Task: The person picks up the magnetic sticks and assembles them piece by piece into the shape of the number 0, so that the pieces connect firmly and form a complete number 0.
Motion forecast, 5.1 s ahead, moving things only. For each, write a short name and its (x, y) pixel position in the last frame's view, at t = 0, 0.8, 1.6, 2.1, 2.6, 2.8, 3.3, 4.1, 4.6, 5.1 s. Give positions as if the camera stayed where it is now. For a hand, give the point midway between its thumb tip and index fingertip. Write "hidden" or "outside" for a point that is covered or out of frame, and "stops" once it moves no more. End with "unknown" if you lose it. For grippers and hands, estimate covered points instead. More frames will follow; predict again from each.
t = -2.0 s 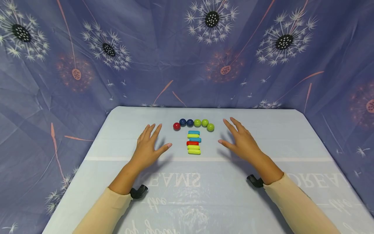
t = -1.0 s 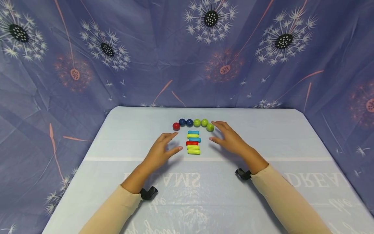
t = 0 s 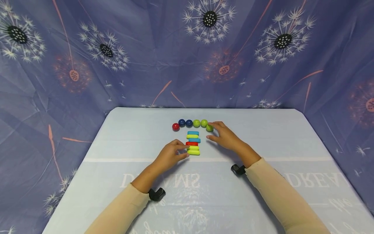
green magnetic ball: (209, 128) (209, 132) (209, 144) (208, 148) (205, 152) stops
left hand: (189, 152) (189, 154) (191, 156) (190, 156) (190, 155) (191, 155) (190, 156) (181, 138) (174, 127) (176, 126)
right hand: (208, 130) (209, 133) (210, 144) (208, 149) (204, 153) stops

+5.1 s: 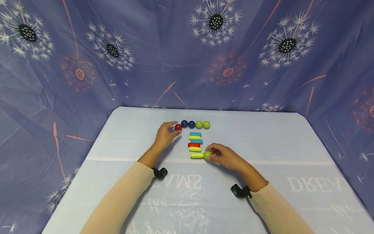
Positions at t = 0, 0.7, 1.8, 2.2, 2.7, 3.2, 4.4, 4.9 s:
red magnetic ball: (178, 127) (179, 128) (177, 133) (178, 137) (179, 142) (182, 148) (186, 154) (186, 156)
left hand: (179, 127) (180, 128) (178, 133) (179, 137) (179, 142) (182, 149) (187, 156) (191, 149)

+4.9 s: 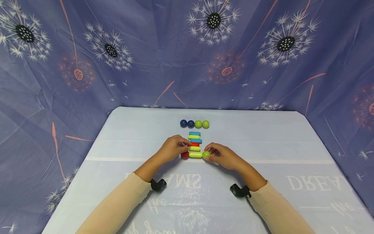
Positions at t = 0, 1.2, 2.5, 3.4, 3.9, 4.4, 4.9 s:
yellow magnetic stick: (195, 149) (196, 150) (189, 144) (179, 145) (178, 156) (181, 162) (185, 163)
left hand: (190, 148) (196, 152) (189, 144) (180, 146) (180, 152) (184, 157) (187, 155)

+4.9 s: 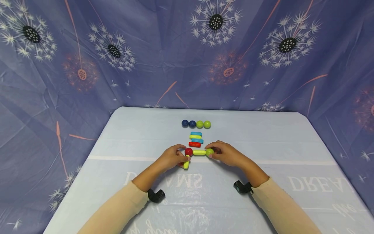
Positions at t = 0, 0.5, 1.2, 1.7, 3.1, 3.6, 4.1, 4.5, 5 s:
right hand: (208, 154) (207, 154) (208, 153) (208, 153) (212, 127) (209, 123) stops

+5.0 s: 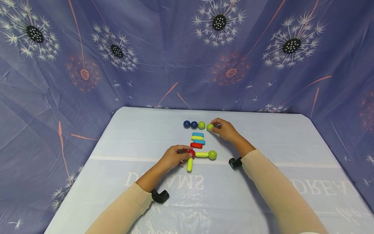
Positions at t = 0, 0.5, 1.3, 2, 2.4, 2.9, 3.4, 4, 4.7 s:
green magnetic ball: (210, 127) (211, 126) (211, 135) (207, 149) (204, 158) (197, 169) (190, 175) stops
right hand: (211, 127) (213, 126) (212, 135) (208, 150) (204, 160) (197, 171) (190, 176) (190, 178) (193, 172)

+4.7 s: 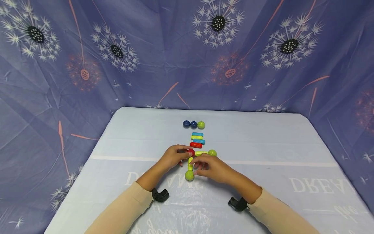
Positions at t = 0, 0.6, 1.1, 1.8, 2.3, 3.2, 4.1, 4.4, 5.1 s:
yellow magnetic stick: (191, 164) (191, 164) (191, 164) (190, 164) (190, 163) (190, 164) (190, 160) stops
red magnetic stick: (196, 145) (196, 145) (196, 145) (196, 145) (197, 147) (192, 146) (181, 148) (180, 151) (180, 169)
left hand: (192, 153) (192, 153) (192, 151) (193, 145) (195, 147) (190, 147) (181, 151) (181, 154) (181, 167)
right hand: (193, 171) (201, 156) (208, 153) (209, 155) (208, 157) (206, 158) (206, 153) stops

